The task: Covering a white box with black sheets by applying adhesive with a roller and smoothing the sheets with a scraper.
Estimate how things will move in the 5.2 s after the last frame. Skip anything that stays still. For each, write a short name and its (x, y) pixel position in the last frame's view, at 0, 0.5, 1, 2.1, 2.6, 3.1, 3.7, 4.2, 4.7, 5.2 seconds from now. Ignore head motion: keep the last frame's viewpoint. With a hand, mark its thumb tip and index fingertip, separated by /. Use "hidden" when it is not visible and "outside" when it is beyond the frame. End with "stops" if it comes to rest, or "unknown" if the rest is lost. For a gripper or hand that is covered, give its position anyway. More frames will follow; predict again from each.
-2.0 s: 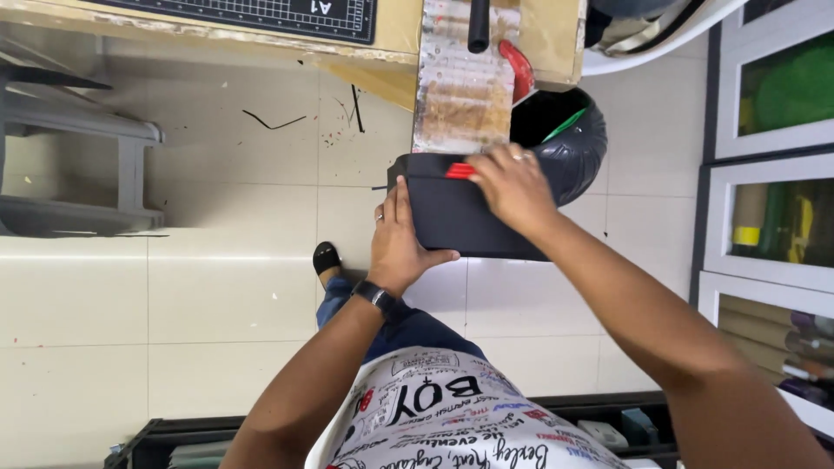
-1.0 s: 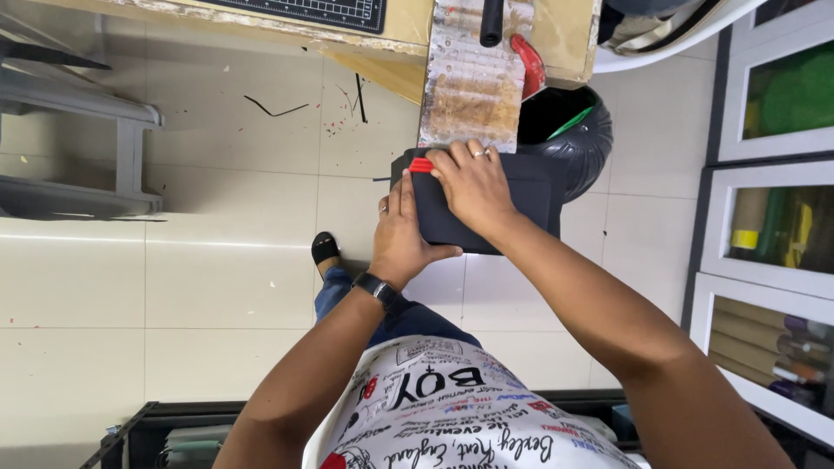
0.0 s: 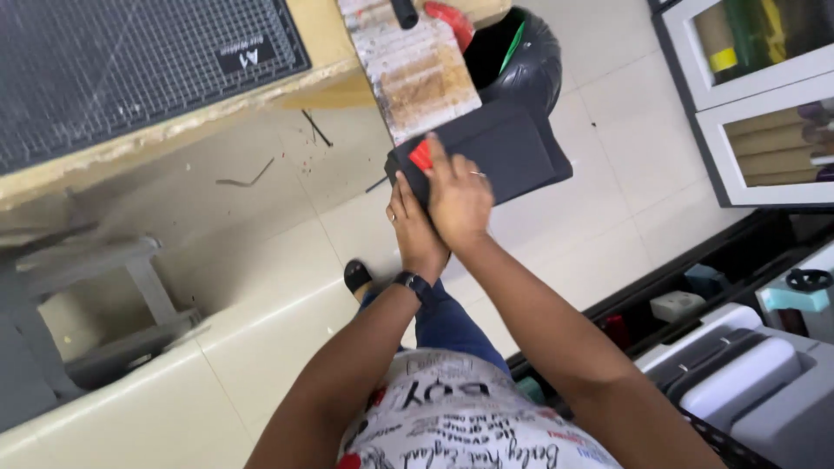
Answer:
red plastic scraper: (424, 156) (501, 128) (488, 136) (495, 186) (474, 201) (524, 166) (428, 195) (433, 188) (528, 148) (556, 141)
box covered in black sheet: (480, 156) (466, 161) (470, 162) (473, 159) (473, 160) (468, 141) stops
left hand: (456, 220)/(396, 173) (457, 222)/(395, 171) (454, 223)/(395, 173) (455, 220)/(397, 169) (454, 224)/(396, 172) (449, 200)/(390, 154) (446, 200)/(391, 163) (433, 194)/(388, 163) (447, 200)/(388, 160) (450, 201)/(391, 161)
right hand: (439, 165)/(443, 132) (489, 147)/(501, 113) (485, 152)/(501, 123) (511, 202)/(507, 182) (494, 214)/(488, 190) (524, 178)/(538, 151) (461, 195)/(464, 168) (455, 199)/(449, 172) (526, 188)/(529, 144) (541, 160)/(548, 142)

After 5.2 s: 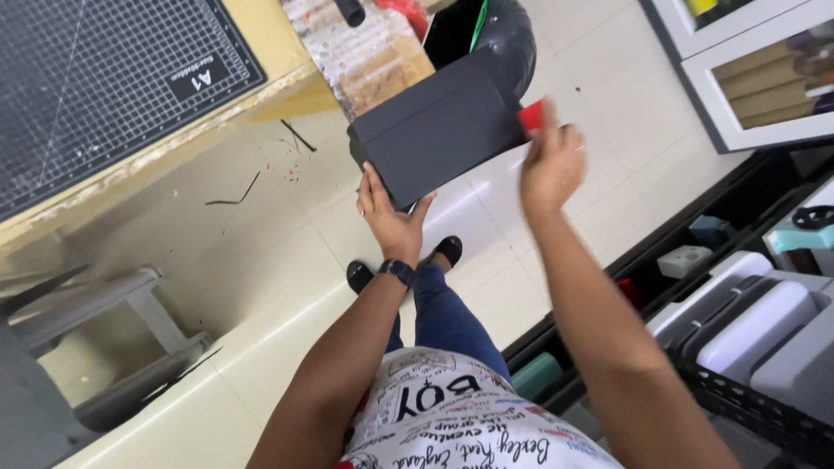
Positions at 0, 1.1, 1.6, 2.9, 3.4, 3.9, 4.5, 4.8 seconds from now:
red plastic scraper: (532, 117) (410, 196) (408, 182) (372, 144) (414, 160) (405, 189) (526, 98) (503, 140)
left hand: (434, 194)/(366, 163) (433, 196)/(365, 168) (433, 194)/(365, 166) (432, 193)/(364, 164) (427, 193)/(366, 165) (420, 192)/(367, 167) (433, 199)/(368, 167) (420, 207)/(370, 161)
right hand: (520, 139)/(524, 120) (413, 188)/(409, 182) (413, 173)/(413, 169) (383, 143)/(382, 139) (431, 169)/(435, 152) (425, 192)/(422, 165) (519, 109)/(534, 87) (495, 144)/(501, 127)

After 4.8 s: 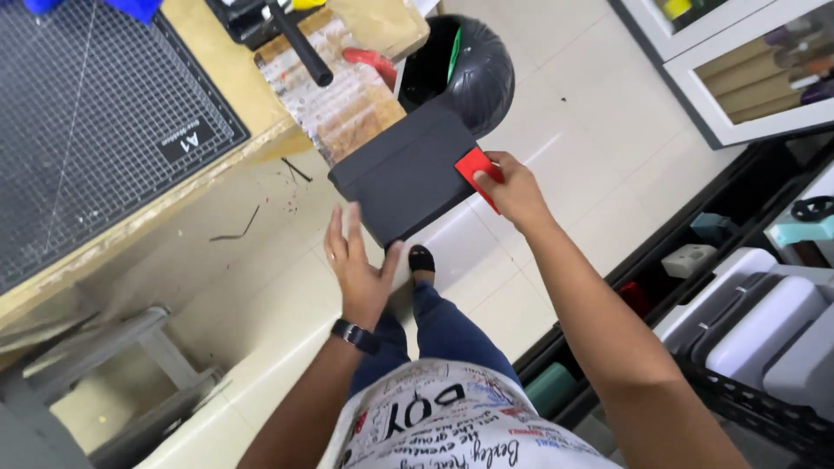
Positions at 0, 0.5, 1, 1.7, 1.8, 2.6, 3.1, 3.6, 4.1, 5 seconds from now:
red plastic scraper: (480, 176) (461, 204) (445, 165) (463, 195) (441, 162) (444, 173) (429, 141) (426, 135) (446, 128) (440, 151)
box covered in black sheet: (404, 172) (380, 195) (387, 202) (388, 203) (384, 206) (385, 196) (387, 193) (387, 191) (386, 192) (384, 198)
left hand: (403, 248)/(352, 210) (431, 172)/(445, 159) (438, 143)/(434, 149) (440, 136)/(430, 146) (438, 139)/(430, 146) (428, 213)/(419, 182) (427, 223)/(421, 189) (426, 223)/(420, 189) (435, 195)/(437, 175) (436, 140)/(431, 144)
right hand: (471, 181)/(477, 163) (461, 210)/(459, 173) (455, 164)/(455, 160) (469, 183)/(466, 180) (454, 162)/(452, 159) (456, 169)/(450, 165) (437, 148)/(435, 138) (434, 143)/(434, 135) (447, 134)/(448, 120) (450, 160)/(447, 150)

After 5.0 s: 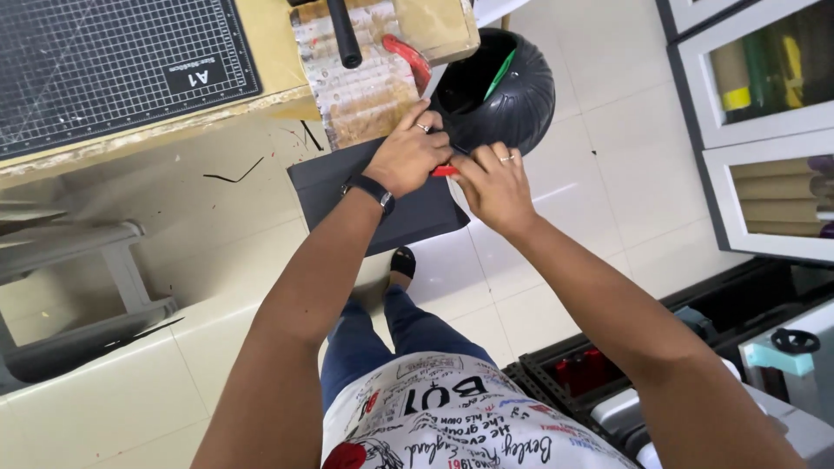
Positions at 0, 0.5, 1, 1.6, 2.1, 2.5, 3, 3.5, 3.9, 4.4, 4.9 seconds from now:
red plastic scraper: (447, 171) (445, 210) (431, 211) (402, 156) (395, 208) (395, 212) (446, 156) (453, 194) (421, 171) (384, 180) (399, 177)
box covered in black sheet: (378, 197) (375, 196) (374, 192) (377, 195) (372, 193) (374, 196) (378, 198) (383, 212) stops
left hand: (448, 157)/(443, 160) (413, 144)/(425, 112) (401, 240)/(398, 208) (397, 240)/(395, 211) (383, 244)/(369, 210) (379, 245)/(366, 210) (405, 240)/(403, 198) (415, 259)/(410, 209) stops
right hand: (454, 183)/(454, 173) (450, 203)/(452, 193) (437, 209)/(435, 200) (407, 164)/(409, 157) (401, 200)/(399, 194) (402, 200)/(400, 194) (443, 162)/(447, 138) (448, 203)/(441, 177) (425, 173)/(424, 163) (391, 185)/(391, 174) (407, 182)/(408, 169)

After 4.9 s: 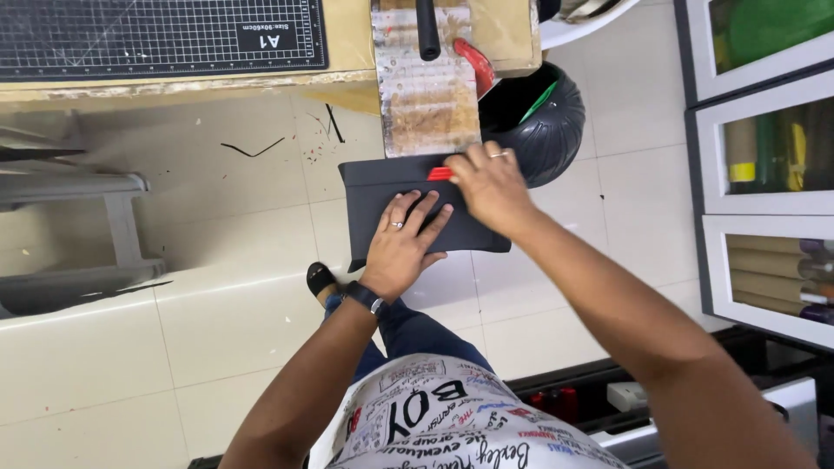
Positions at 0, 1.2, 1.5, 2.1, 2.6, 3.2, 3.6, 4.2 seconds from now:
red plastic scraper: (444, 173) (477, 180) (492, 181) (434, 175) (499, 185) (448, 190) (480, 231) (557, 196)
box covered in black sheet: (425, 207) (417, 200) (420, 198) (455, 198) (452, 204) (453, 204) (453, 204) (461, 198)
left hand: (442, 253)/(449, 207) (421, 257)/(415, 198) (400, 262)/(334, 190) (415, 262)/(373, 187) (386, 251)/(378, 186) (370, 201)/(381, 189) (399, 197)/(381, 186) (402, 194)/(379, 186)
right hand: (452, 179)/(454, 167) (468, 195)/(483, 163) (480, 198)/(498, 168) (442, 194)/(457, 163) (479, 195)/(504, 169) (443, 208)/(461, 179) (477, 246)/(491, 220) (545, 207)/(572, 185)

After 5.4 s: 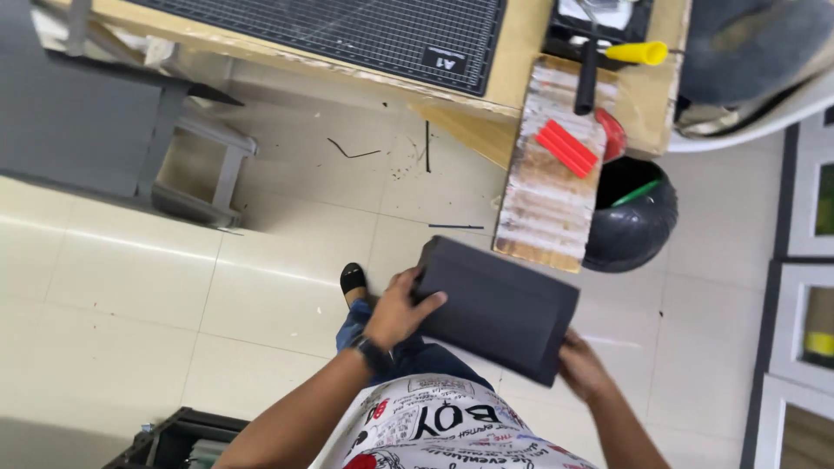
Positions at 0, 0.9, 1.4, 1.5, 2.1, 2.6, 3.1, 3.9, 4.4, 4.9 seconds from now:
box covered in black sheet: (495, 309) outside outside outside outside outside outside hidden hidden hidden
white box: hidden outside outside outside outside outside outside outside (115, 1) (418, 255)
left hand: (446, 295)/(422, 268) outside outside outside outside outside outside outside unknown
right hand: (539, 339)/(541, 318) outside unknown

